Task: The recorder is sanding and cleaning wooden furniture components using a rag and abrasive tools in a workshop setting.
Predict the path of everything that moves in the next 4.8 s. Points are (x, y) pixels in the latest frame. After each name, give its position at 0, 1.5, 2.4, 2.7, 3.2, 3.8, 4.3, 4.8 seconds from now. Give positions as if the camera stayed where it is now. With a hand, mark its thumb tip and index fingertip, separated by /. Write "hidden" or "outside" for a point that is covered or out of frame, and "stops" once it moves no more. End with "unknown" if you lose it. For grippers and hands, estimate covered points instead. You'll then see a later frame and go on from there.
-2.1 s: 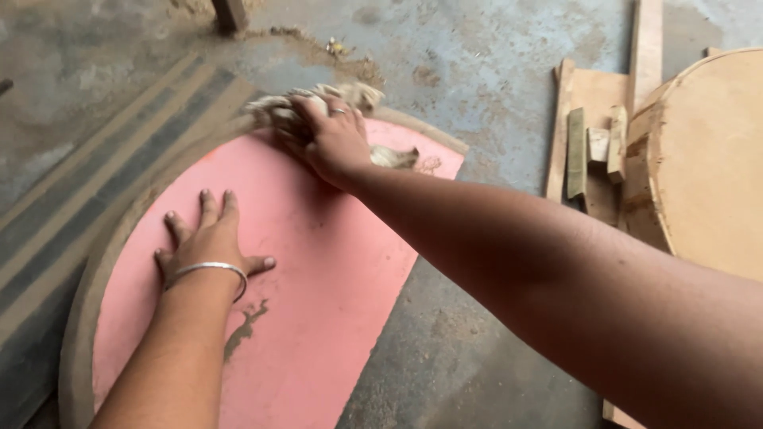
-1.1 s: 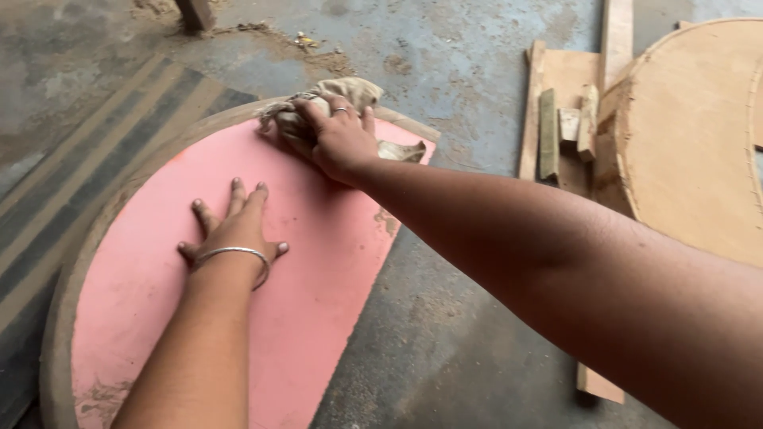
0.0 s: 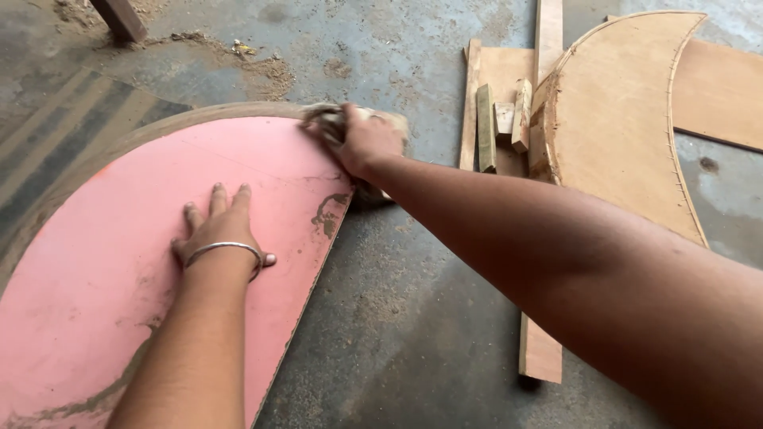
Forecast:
pink semicircular wooden panel: (161, 274) (167, 270) (161, 268) (165, 264) (165, 264) (154, 278) (158, 291) (152, 300)
dirty beige rag: (352, 131) (331, 216) (294, 164) (265, 112) (264, 138) (267, 171) (247, 142) (209, 263)
left hand: (276, 261)/(243, 183) (276, 261)/(231, 188) (250, 239)/(246, 192) (262, 142)/(283, 159) (288, 155)/(292, 157) (261, 308)/(164, 227) (241, 333)/(148, 264) (239, 339)/(145, 299)
right hand: (315, 135)/(334, 109) (326, 195)/(312, 177) (306, 144)/(280, 119) (287, 108)/(272, 59) (277, 126)/(272, 138) (289, 185)/(261, 143) (262, 171)/(232, 120) (245, 275)/(199, 235)

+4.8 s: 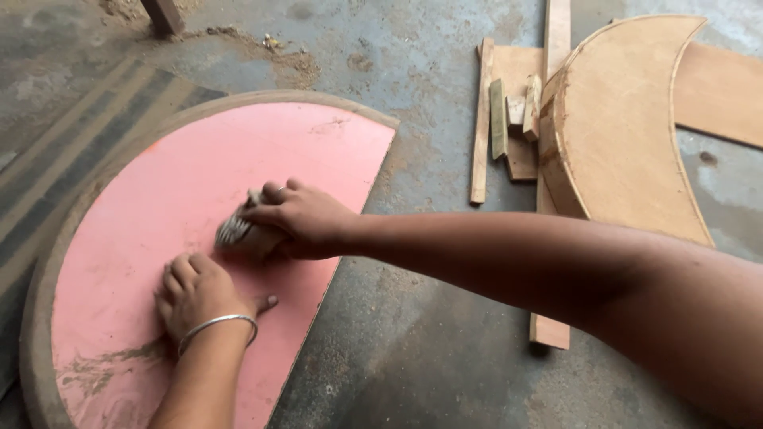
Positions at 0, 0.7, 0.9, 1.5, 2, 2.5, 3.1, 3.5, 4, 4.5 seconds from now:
pink semicircular wooden panel: (203, 256) (213, 262) (207, 273) (175, 291) (175, 303) (174, 299) (172, 307) (177, 304) (175, 298) (162, 299)
dirty beige rag: (250, 229) (226, 207) (214, 226) (229, 173) (191, 177) (178, 278) (151, 319) (109, 281) (92, 228) (23, 340)
left hand: (273, 301)/(191, 260) (255, 322)/(186, 255) (224, 349)/(188, 263) (208, 372)/(155, 264) (210, 378)/(139, 297) (210, 372)/(127, 305) (181, 412)/(59, 343) outside/(35, 365) outside/(34, 399) outside/(48, 406)
right hand: (281, 242)/(243, 202) (254, 229)/(219, 185) (253, 234)/(197, 204) (256, 191)/(223, 155) (210, 204)/(176, 177) (213, 288)/(168, 258) (184, 316)/(128, 296) (154, 289)/(101, 257) (113, 265)/(80, 204) (9, 397)/outside

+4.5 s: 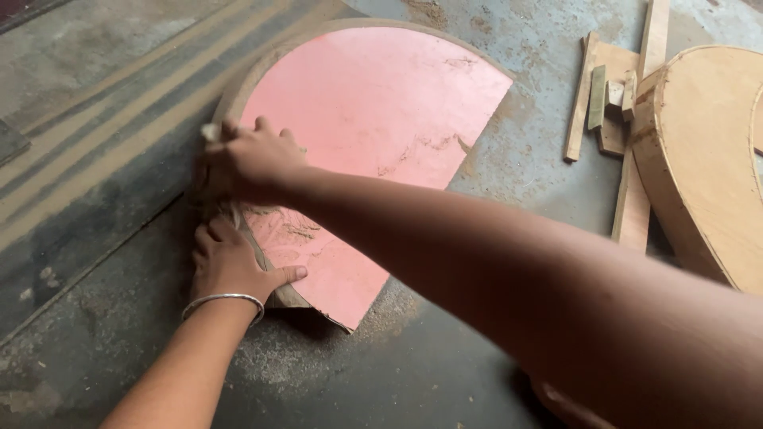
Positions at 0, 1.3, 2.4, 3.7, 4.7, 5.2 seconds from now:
pink semicircular wooden panel: (346, 155) (342, 151) (342, 161) (334, 163) (332, 166) (345, 162)
dirty beige rag: (221, 161) (248, 258) (335, 262) (274, 265) (334, 208) (380, 207)
left hand: (302, 273)/(218, 223) (231, 296)/(206, 238) (245, 265)/(279, 217) (245, 254)/(257, 209) (312, 267)/(275, 191) (335, 260)/(330, 176)
right hand: (205, 200)/(195, 167) (254, 278)/(212, 269) (327, 251)/(311, 263) (287, 288)/(242, 268) (363, 232)/(335, 191) (380, 229)/(382, 191)

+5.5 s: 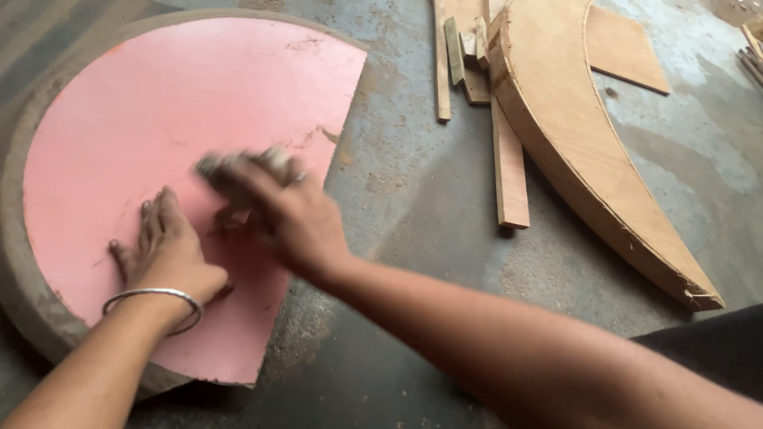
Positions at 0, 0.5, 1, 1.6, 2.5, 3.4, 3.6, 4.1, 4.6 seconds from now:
pink semicircular wooden panel: (173, 179) (170, 183) (173, 181) (172, 178) (194, 160) (204, 147) (192, 152) (193, 152) (186, 164)
dirty beige rag: (238, 181) (239, 203) (315, 113) (230, 152) (316, 79) outside (323, 58) (242, 133) (281, 33)
left hand: (222, 278)/(157, 189) (227, 262)/(174, 175) (241, 265)/(207, 182) (266, 242)/(229, 174) (303, 217)/(282, 144) (307, 214)/(286, 142) (302, 221)/(279, 147) (301, 218)/(220, 153) (292, 217)/(222, 146)
right hand: (235, 213)/(223, 157) (245, 237)/(212, 212) (310, 108)/(292, 83) (251, 205)/(221, 147) (339, 112)/(310, 76) outside (334, 48)/(341, 40) (282, 149)/(253, 120) (287, 64)/(274, 38)

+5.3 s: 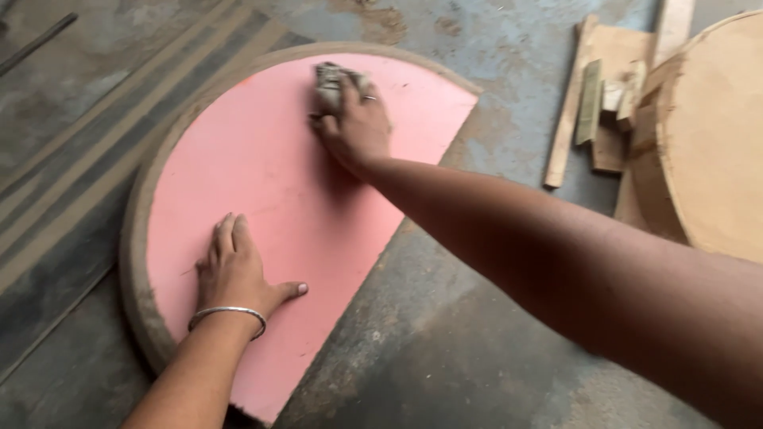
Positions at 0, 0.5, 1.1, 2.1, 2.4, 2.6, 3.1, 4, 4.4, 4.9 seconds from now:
pink semicircular wooden panel: (277, 203) (283, 201) (263, 214) (289, 201) (275, 198) (276, 206) (269, 202) (278, 223) (265, 215) (249, 124)
dirty beige rag: (336, 89) (145, 283) (283, 304) (361, 110) (298, 127) (281, 190) (294, 206) (281, 201) (270, 199) (173, 77)
left hand: (304, 291)/(234, 214) (243, 356)/(171, 315) (263, 391)/(211, 346) (235, 266)/(157, 232) (258, 260)/(203, 214) (340, 314)/(280, 226) (318, 339)/(286, 244) (288, 334)/(267, 269) (269, 318)/(252, 287) (108, 245)/(146, 172)
right hand: (326, 119)/(348, 75) (184, 311)/(134, 279) (311, 322)/(272, 297) (369, 84)/(373, 72) (318, 138)/(302, 103) (306, 220)/(276, 176) (386, 269)/(305, 237) (375, 231)/(327, 233) (358, 222)/(274, 240) (266, 114)/(225, 120)

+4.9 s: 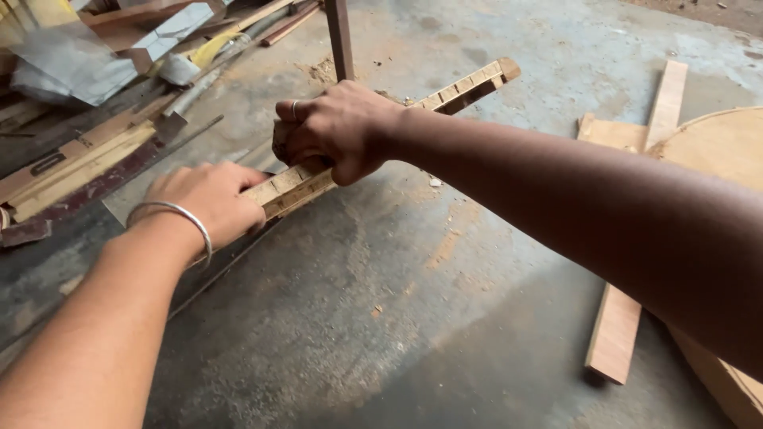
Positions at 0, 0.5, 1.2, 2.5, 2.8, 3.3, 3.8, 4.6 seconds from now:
pink semicircular wooden panel: (322, 161) (264, 146) (240, 138) (259, 144) (263, 145) (262, 148) (273, 142) (303, 139)
dirty beige rag: (290, 137) (274, 46) (196, 58) (250, 82) (250, 79) (237, 43) (272, 39) outside
left hand: (248, 214)/(267, 185) (225, 166)/(196, 141) (177, 141)/(161, 128) (244, 136)/(216, 139) (256, 132)/(219, 124) (259, 128)/(233, 115) (278, 109)/(253, 90) (333, 79)/(313, 55)
right hand: (331, 156)/(310, 159) (277, 55)/(263, 6) (175, 108)/(161, 67) (258, 116)/(227, 95) (264, 113)/(234, 91) (255, 97)/(229, 62) (297, 87)/(269, 50) (388, 36)/(377, 20)

